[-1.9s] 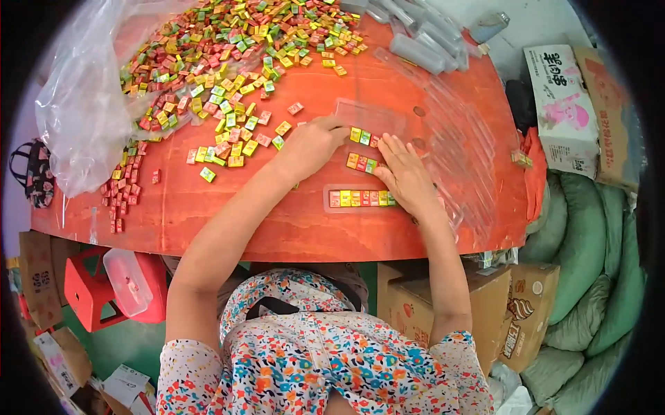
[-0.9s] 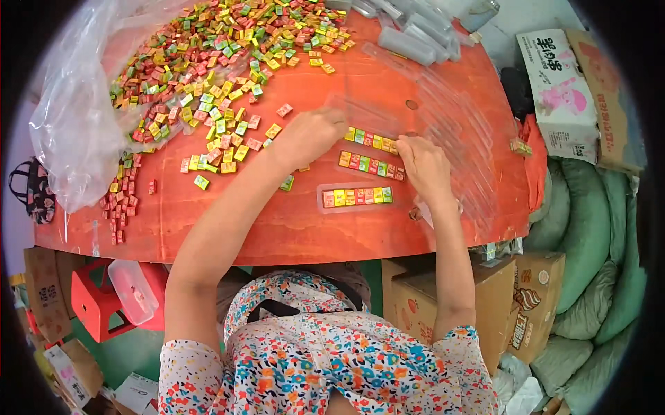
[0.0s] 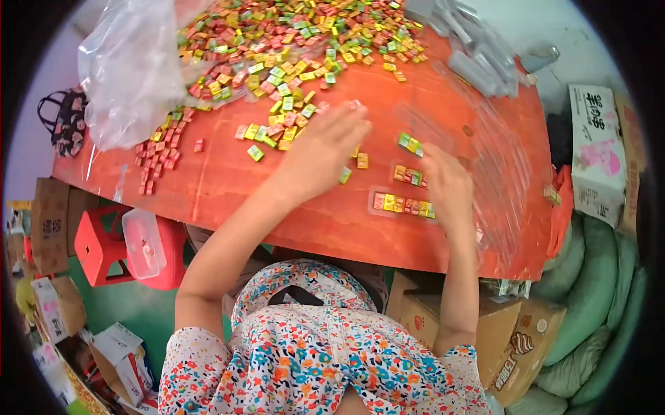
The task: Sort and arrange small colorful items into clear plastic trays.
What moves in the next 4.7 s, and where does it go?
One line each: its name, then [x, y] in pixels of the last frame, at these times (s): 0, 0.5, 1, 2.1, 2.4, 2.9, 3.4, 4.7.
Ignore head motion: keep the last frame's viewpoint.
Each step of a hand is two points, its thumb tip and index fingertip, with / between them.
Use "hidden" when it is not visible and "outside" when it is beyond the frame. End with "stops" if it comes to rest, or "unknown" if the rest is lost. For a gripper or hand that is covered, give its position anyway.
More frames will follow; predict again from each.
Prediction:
green wrapped candy: [344, 175] [344, 175] [344, 175] [323, 191] [315, 194] stops
yellow wrapped candy: [363, 161] [363, 161] [346, 167] hidden hidden [322, 195] stops
left hand: [370, 155]/[383, 131] [284, 188]/[267, 148] [290, 191]/[299, 167] [297, 203]/[298, 185] [305, 206]/[300, 185] [248, 177]/[248, 161] [251, 210]/[246, 193] [258, 206]/[255, 180]
right hand: [438, 156]/[442, 147] [311, 198]/[298, 179] [356, 167]/[350, 150] [331, 200]/[323, 179] [320, 202]/[312, 181] [274, 165]/[258, 154] [338, 186]/[340, 170] [349, 199]/[344, 169]

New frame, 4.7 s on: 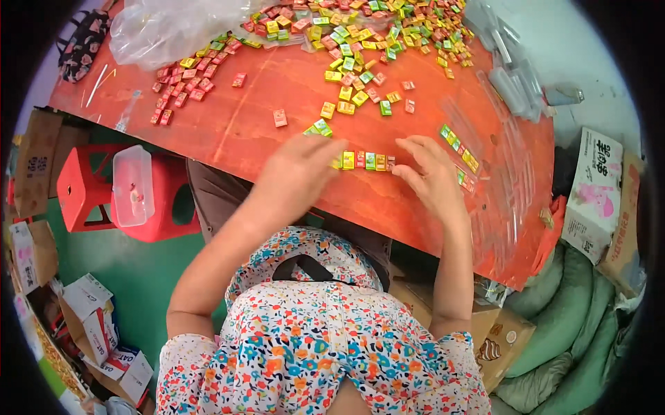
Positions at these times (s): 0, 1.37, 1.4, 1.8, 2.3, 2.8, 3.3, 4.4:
clear plastic tray of candies: [452, 195] [452, 195] [452, 195] [452, 195] [452, 195] [452, 195] [452, 195] [464, 178]
clear plastic tray of candies: [462, 124] [462, 124] [462, 124] [462, 124] [470, 132] [459, 124] [450, 116] [436, 117]
green wrapped candy: [370, 161] [343, 168] [341, 167] [451, 134] [463, 133] hidden hidden hidden
yellow wrapped candy: [380, 163] [353, 169] [352, 168] [458, 141] [469, 140] hidden hidden hidden
red wrapped candy: [359, 159] [332, 167] [331, 166] [443, 129] [452, 120] hidden hidden hidden
left hand: [308, 157]/[316, 129] [352, 170]/[355, 142] [352, 168]/[355, 142] [427, 133]/[429, 118] [442, 120]/[448, 109] [440, 159]/[452, 113] [429, 156]/[432, 102] [428, 153]/[419, 143]
right hand: [395, 176]/[400, 147] [375, 179]/[378, 151] [371, 177]/[374, 151] [443, 151]/[451, 138] [460, 141]/[470, 130] [443, 148]/[459, 126] [429, 146]/[441, 115] [465, 187]/[472, 182]

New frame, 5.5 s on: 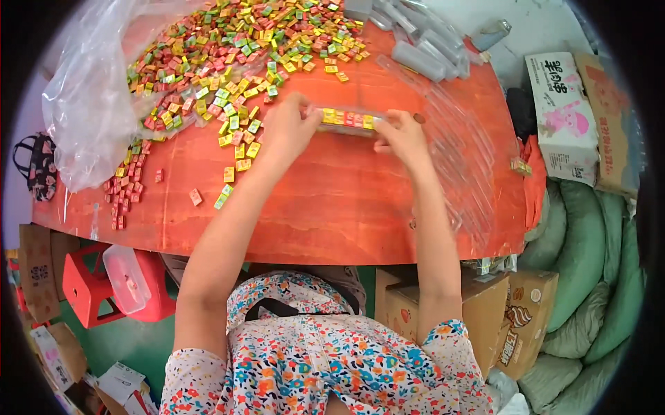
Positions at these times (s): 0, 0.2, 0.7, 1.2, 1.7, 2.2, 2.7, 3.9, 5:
clear plastic tray of candies: [346, 119] [338, 117] [361, 121] [480, 182] [524, 201] [518, 187] [518, 182] stops
clear plastic tray of candies: [346, 124] [338, 121] [362, 126] [481, 186] [523, 203] [518, 189] hidden hidden hidden
clear plastic tray of candies: [346, 128] [337, 124] [359, 129] [483, 189] [526, 204] [519, 189] hidden hidden hidden
clear plastic tray of candies: [346, 131] [335, 128] [348, 130] [460, 188] [519, 207] [515, 192] hidden hidden hidden
clear plastic tray: hidden hidden hidden [436, 230] [436, 230] [436, 230] [436, 230] [437, 231] [383, 199]
clear plastic tray: hidden hidden hidden hidden [446, 207] [446, 207] [446, 207] [440, 209] [380, 175]
clear plastic tray: hidden hidden hidden hidden [450, 188] [450, 188] [450, 188] [432, 181] [373, 153]
left hand: [325, 113]/[311, 109] [317, 110]/[305, 105] [325, 129]/[333, 106] [421, 173]/[439, 147] [374, 285]/[406, 271] [369, 289]/[392, 273] [375, 290]/[402, 271] [424, 254]/[434, 201] [374, 235]/[362, 176]
right hand: [384, 125]/[393, 117] [372, 120]/[379, 117] [363, 123]/[367, 126] [456, 167]/[449, 159] [529, 202]/[526, 198] [526, 189]/[521, 187] [535, 189]/[537, 187] [443, 200]/[444, 184] [393, 94]/[387, 84]

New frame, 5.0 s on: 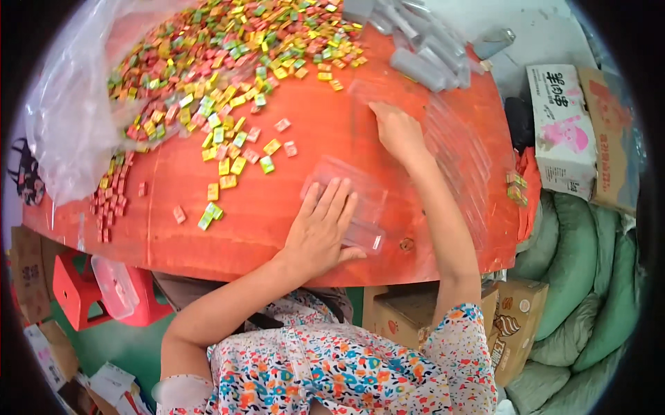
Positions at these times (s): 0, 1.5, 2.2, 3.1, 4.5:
clear plastic tray: [359, 232] [261, 270] [261, 270] [261, 270] hidden
clear plastic tray: [359, 202] hidden hidden [296, 229] [296, 229]
clear plastic tray: [351, 178] hidden hidden [270, 228] [270, 228]
clear plastic tray: [376, 98] hidden hidden [297, 190] [297, 190]
red wrapped candy: hidden hidden hidden [225, 235] [210, 249]
green wrapped candy: hidden hidden hidden [236, 207] [206, 262]
green wrapped candy: hidden hidden hidden [238, 192] [225, 239]
left hand: [355, 259]/[342, 201] [257, 212]/[222, 173] [155, 210]/[134, 194] [192, 243]/[189, 215] [232, 253]/[215, 251]
right hand: [374, 108]/[369, 97] [181, 99]/[186, 85] [183, 149]/[178, 135] [277, 217]/[264, 201] [250, 227]/[232, 218]

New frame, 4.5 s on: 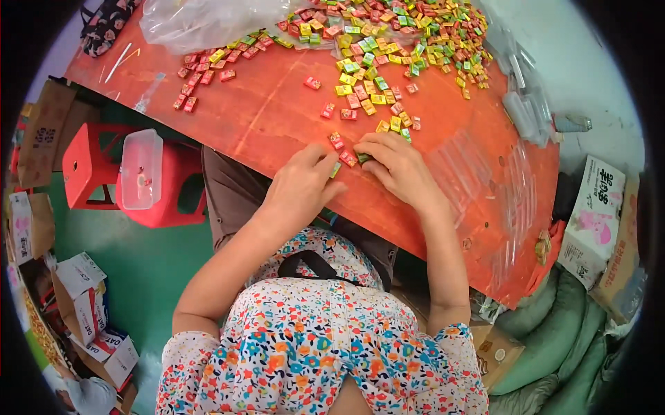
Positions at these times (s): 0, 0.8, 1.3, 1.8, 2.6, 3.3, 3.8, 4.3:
red wrapped candy: [348, 159] [346, 158] [345, 158] [345, 158] [345, 158] [345, 158] [343, 157] [375, 173]
green wrapped candy: [335, 169] [334, 163] [334, 157] [334, 157] [334, 157] [334, 157] [331, 157] [371, 171]
green wrapped candy: [364, 158] [360, 159] [357, 160] [357, 160] [357, 160] [357, 160] [353, 160] [383, 176]
yellow wrapped candy: hidden hidden [378, 160] [368, 162] [368, 162] [368, 162] [364, 161] [386, 178]
green wrapped candy: hidden hidden hidden hidden [401, 138] [403, 153] [374, 162] hidden
left hand: [344, 176]/[328, 165] [368, 138]/[377, 121] [314, 151]/[326, 131] [333, 121]/[344, 98] [347, 88]/[349, 73] [307, 168]/[303, 149] [315, 174]/[315, 143] [330, 176]/[330, 158]
right hand: [367, 162]/[360, 145] [400, 136]/[401, 120] [385, 158]/[385, 147] [382, 124]/[381, 109] [394, 120]/[393, 103] [406, 153]/[406, 137] [373, 175]/[379, 152] [359, 181]/[360, 161]

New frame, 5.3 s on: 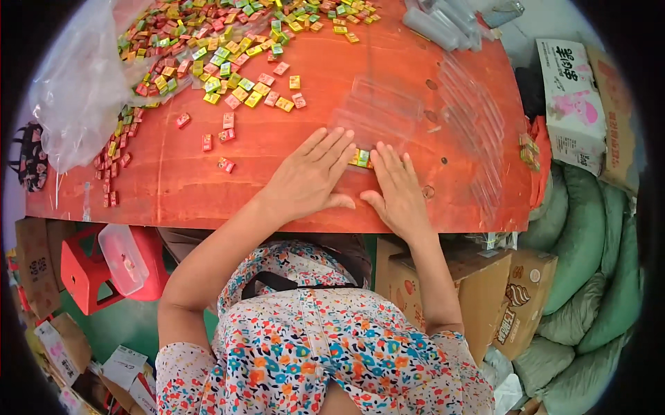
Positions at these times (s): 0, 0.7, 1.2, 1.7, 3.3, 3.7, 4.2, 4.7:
clear plastic tray: [361, 158] [363, 167] [366, 175] stops
red wrapped candy: [226, 165] [226, 165] [226, 165] [226, 165] [237, 178] [241, 177] [241, 167] [241, 167]
left hand: [347, 199]/[351, 140] [328, 190]/[310, 129] [233, 169]/[222, 157] [233, 126]/[234, 97] [237, 189]/[222, 168] [247, 191]/[230, 169] [244, 202]/[222, 180] [223, 180]/[212, 173]
right hand: [365, 187]/[378, 150] [362, 166]/[365, 133] [245, 145]/[232, 135] [270, 107]/[267, 86] [262, 171]/[249, 158] [276, 170]/[258, 159] [264, 180]/[252, 161] [258, 188]/[243, 175]

